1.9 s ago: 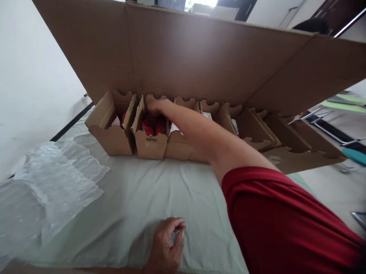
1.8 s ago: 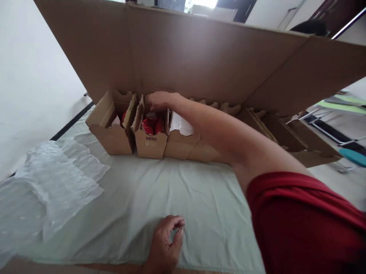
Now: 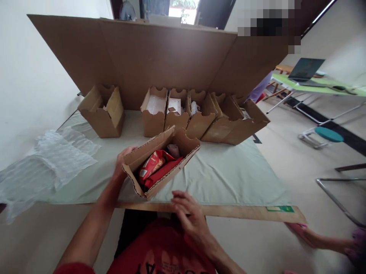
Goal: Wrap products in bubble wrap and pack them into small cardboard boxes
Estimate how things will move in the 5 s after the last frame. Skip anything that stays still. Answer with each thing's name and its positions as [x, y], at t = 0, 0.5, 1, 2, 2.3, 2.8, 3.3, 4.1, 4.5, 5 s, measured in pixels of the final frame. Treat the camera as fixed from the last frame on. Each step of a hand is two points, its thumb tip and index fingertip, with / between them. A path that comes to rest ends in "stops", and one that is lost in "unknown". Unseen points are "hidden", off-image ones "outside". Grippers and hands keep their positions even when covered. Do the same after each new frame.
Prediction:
small bubble wrap strip: hidden [175, 150] [190, 140] [184, 150] [186, 152] [189, 153] [188, 157] [200, 137] [197, 139] [220, 134]
small cardboard box with red snack packets: hidden [160, 162] [166, 145] [161, 155] [165, 156] [171, 156] [171, 159] [183, 140] stops
right hand: [178, 205]/[172, 197] [181, 170]/[184, 152] [192, 176]/[198, 158] [185, 184]/[189, 167] [187, 183]/[191, 168] [189, 180]/[192, 168] [188, 181]/[192, 172] [196, 158]/[199, 152] [217, 151]/[214, 146] unknown

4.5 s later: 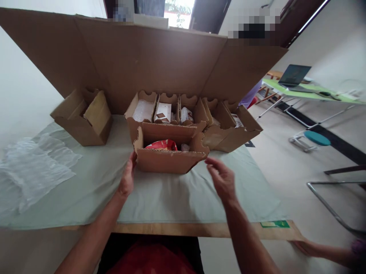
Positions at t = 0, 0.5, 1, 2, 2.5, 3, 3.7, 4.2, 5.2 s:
small bubble wrap strip: [185, 148] [209, 145] [247, 140] [212, 169] [212, 169] [212, 169] [212, 169] [212, 169] [208, 170]
small cardboard box with red snack packets: [169, 151] [170, 150] [170, 150] [90, 164] [103, 138] [114, 118] [109, 121] [149, 173] [174, 148]
left hand: [130, 159]/[137, 150] [151, 171]/[142, 154] [147, 170]/[138, 155] [83, 212]/[84, 193] [112, 173]/[105, 162] unknown

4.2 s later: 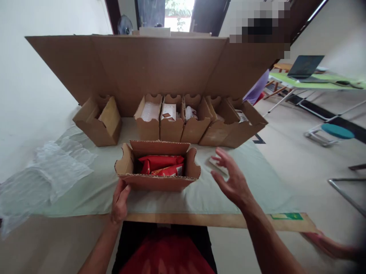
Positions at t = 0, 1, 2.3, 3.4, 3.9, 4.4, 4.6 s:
small bubble wrap strip: [217, 165] [215, 167] [171, 185] [175, 185] [179, 185] [179, 206] [177, 203]
small cardboard box with red snack packets: [158, 168] [180, 143] stops
left hand: [128, 184]/[129, 173] [162, 171]/[156, 160] [154, 179]/[151, 175] [150, 191]/[150, 182] [157, 186]/[159, 168] [167, 217]/[164, 215] [167, 218]/[159, 198]
right hand: [208, 171]/[207, 153] [220, 172]/[219, 171] [215, 186]/[216, 180] [217, 194]/[214, 189] [200, 189]/[196, 173] [195, 173]/[186, 162] [186, 179]/[182, 167]

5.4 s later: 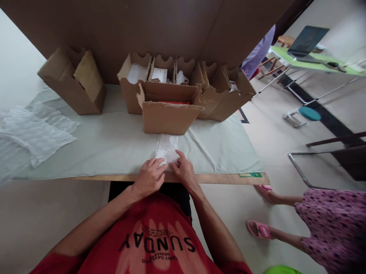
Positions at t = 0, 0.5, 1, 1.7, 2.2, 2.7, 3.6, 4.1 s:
small bubble wrap strip: [167, 151] [166, 153] [165, 150] [165, 155] [170, 124] [174, 92] hidden hidden
left hand: [160, 172]/[166, 168] [159, 166]/[162, 165] [158, 156]/[157, 151] [166, 154]/[162, 154] [154, 151]/[158, 149] [153, 117]/[160, 109] [138, 124]/[132, 115] [142, 113]/[147, 108]
right hand: [173, 164]/[176, 151] [175, 162]/[171, 163] [172, 160]/[169, 158] [172, 157]/[170, 157] unknown

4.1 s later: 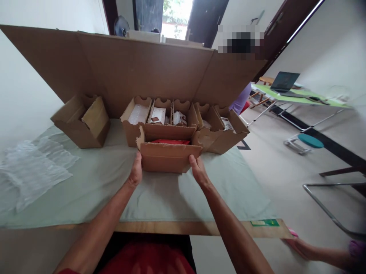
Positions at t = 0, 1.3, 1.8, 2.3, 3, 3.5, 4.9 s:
small bubble wrap strip: hidden hidden [88, 172] [105, 142] hidden hidden hidden
small cardboard box with red snack packets: [168, 151] [85, 162] [88, 157] [100, 136] [108, 122] stops
small cardboard box with red and tan packets: [82, 122] [82, 122] [82, 122] [82, 122] [82, 122] [76, 127] [138, 162]
left hand: [137, 150]/[143, 144] [54, 202]/[66, 177] unknown
right hand: [192, 154]/[184, 149] [115, 141]/[115, 136] [113, 163]/[116, 153] [118, 162]/[118, 156] [130, 177]/[127, 176] [131, 177]/[127, 177] [145, 184]/[159, 166]

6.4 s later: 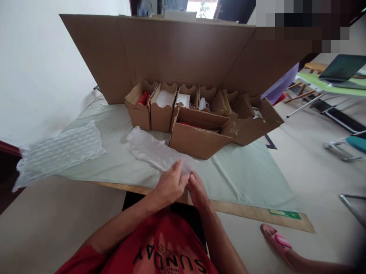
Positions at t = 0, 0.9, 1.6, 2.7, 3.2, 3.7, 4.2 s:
large air-cushion wrap sheet: [160, 153] [179, 166] [164, 162] [171, 178] [167, 190] [169, 178] [164, 187]
left hand: [177, 171]/[178, 161] [180, 193]/[183, 175] [168, 187]/[172, 173] [159, 172]/[160, 174] [153, 177]/[153, 175] [158, 192]/[155, 182] [162, 205]/[167, 192]
right hand: [187, 176]/[180, 169] [200, 162]/[200, 155] [172, 182]/[168, 170] [169, 169]/[172, 168] [173, 176]/[176, 174] [176, 182]/[181, 179] [164, 208]/[171, 204]

